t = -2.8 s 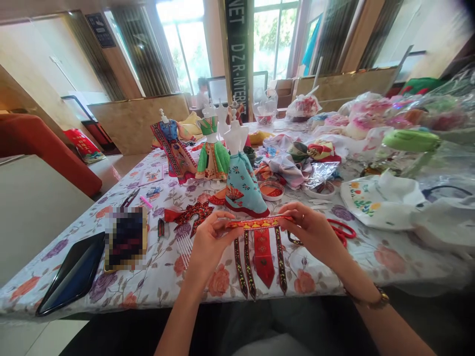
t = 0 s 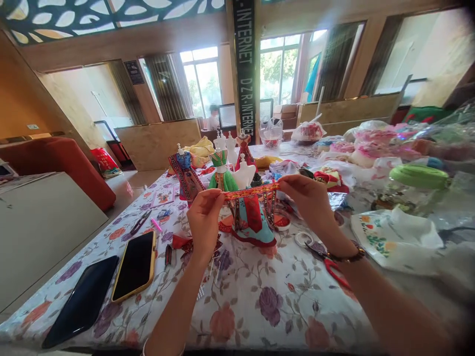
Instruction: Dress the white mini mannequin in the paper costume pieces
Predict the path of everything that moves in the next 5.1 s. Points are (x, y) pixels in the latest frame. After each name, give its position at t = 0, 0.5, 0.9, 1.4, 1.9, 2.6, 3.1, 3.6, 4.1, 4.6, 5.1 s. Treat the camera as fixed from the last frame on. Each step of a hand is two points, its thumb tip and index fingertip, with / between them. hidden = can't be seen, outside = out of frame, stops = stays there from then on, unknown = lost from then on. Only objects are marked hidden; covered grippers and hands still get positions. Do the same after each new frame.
red and gold belt with hanging strips: (251, 193) (245, 195) (237, 191) (239, 193) (255, 188) (246, 192) stops
left hand: (225, 196)/(220, 192) (219, 188)/(213, 185) (230, 173)/(227, 172) (237, 174)/(235, 174) (247, 181)/(248, 181) (224, 185)/(222, 184) (225, 186)/(223, 187) (239, 178)/(235, 174) (243, 181)/(242, 172) (246, 184)/(248, 181) (243, 183)/(244, 175)
right hand: (279, 184)/(277, 184) (273, 190)/(270, 185) (251, 199)/(248, 201) (247, 185)/(246, 191) (261, 171)/(264, 177) (267, 177)/(269, 182) (269, 182)/(271, 186) (250, 177)/(250, 178) (243, 179)/(243, 176) (241, 181)/(237, 174) (241, 184)/(239, 182)

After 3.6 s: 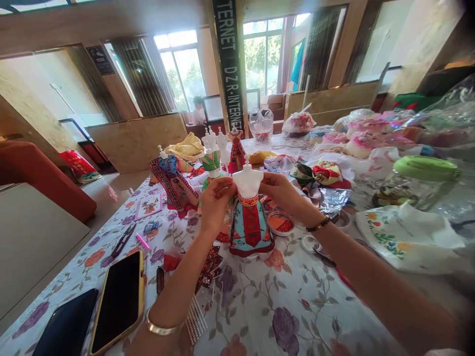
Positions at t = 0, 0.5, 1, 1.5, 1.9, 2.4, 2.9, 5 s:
red and gold belt with hanging strips: (249, 204) (246, 200) (248, 201) (249, 203) (252, 206) (253, 208) (254, 210) (297, 286)
white mini mannequin in a light blue skirt: (249, 213) (248, 210) (248, 212) (250, 214) (252, 216) (252, 218) (255, 220) (249, 223)
left hand: (238, 186)/(232, 181) (243, 189)/(240, 178) (247, 192)/(248, 188) (243, 191)/(244, 181) (245, 192)/(245, 188) (240, 193)/(242, 189) (235, 196)/(243, 194) unknown
right hand: (251, 184)/(251, 185) (243, 187)/(242, 182) (241, 190)/(235, 181) (242, 194)/(238, 190) (246, 191)/(244, 188) (248, 190)/(248, 186) (248, 193)/(251, 189) (318, 253)/(317, 254)

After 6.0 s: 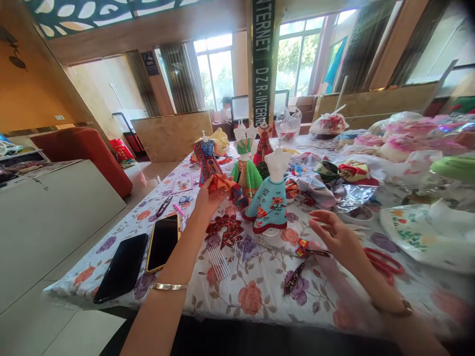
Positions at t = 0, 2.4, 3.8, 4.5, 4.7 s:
red jacket with orange sleeves and blue collar: (228, 189) (246, 142) (252, 153) (247, 154) (254, 146)
left hand: (214, 177)/(219, 175) (223, 81)/(226, 104) unknown
right hand: (309, 221)/(310, 215) (295, 150)/(292, 158) (247, 125)/(247, 127) (249, 125)/(251, 127) (257, 125)/(253, 125)

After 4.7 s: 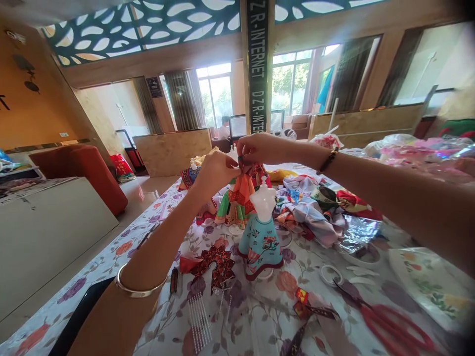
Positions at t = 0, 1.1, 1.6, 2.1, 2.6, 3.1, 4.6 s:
red jacket with orange sleeves and blue collar: (244, 181) (257, 169) (260, 173) (259, 173) (259, 175) (254, 179) (263, 185)
left hand: (242, 171)/(241, 171) (255, 177)/(253, 179) (250, 186)/(251, 183) (259, 187)/(251, 186) (252, 188)/(246, 186) (245, 198)/(246, 198) (260, 208)/(263, 211)
right hand: (246, 159)/(242, 160) (268, 169)/(267, 172) (272, 180)/(263, 175) (273, 183)/(267, 178) (274, 183)/(268, 179) (277, 186)/(270, 182) (287, 185)/(295, 180)

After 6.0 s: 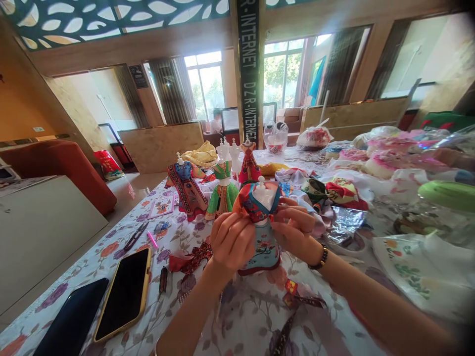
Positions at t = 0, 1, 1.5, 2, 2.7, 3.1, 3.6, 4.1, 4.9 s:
left hand: (251, 225)/(258, 229) (258, 210)/(251, 190) (267, 216)/(258, 190) (268, 214)/(259, 189) (259, 205)/(259, 184) (256, 212)/(253, 183) (262, 210)/(259, 186) (253, 220)/(250, 217) (247, 221)/(247, 218)
right hand: (267, 222)/(266, 226) (281, 190)/(265, 187) (282, 183)/(279, 192) (286, 182)/(281, 194) (273, 195)/(269, 188) (270, 198)/(267, 187) (268, 195)/(268, 184) (268, 209)/(271, 183) (266, 213)/(268, 183)

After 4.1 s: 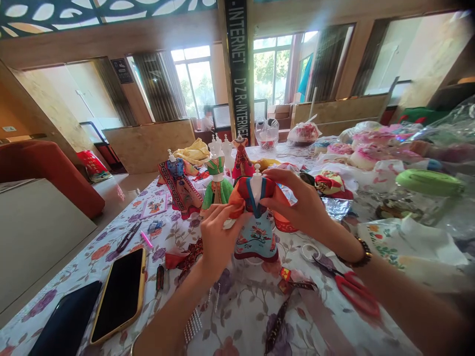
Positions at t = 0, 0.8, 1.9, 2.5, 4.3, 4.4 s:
red jacket with orange sleeves and blue collar: (255, 196) (253, 195) (258, 197) (255, 190) (269, 191) (269, 192)
left hand: (247, 213)/(244, 210) (241, 214)/(242, 212) (256, 204)/(255, 182) (235, 193)/(239, 174) (267, 201)/(278, 179) (264, 201)/(276, 182)
right hand: (261, 201)/(263, 176) (259, 205)/(260, 176) (267, 200)/(273, 170) (289, 189)/(283, 162) (300, 180)/(280, 152) (300, 180)/(281, 152)

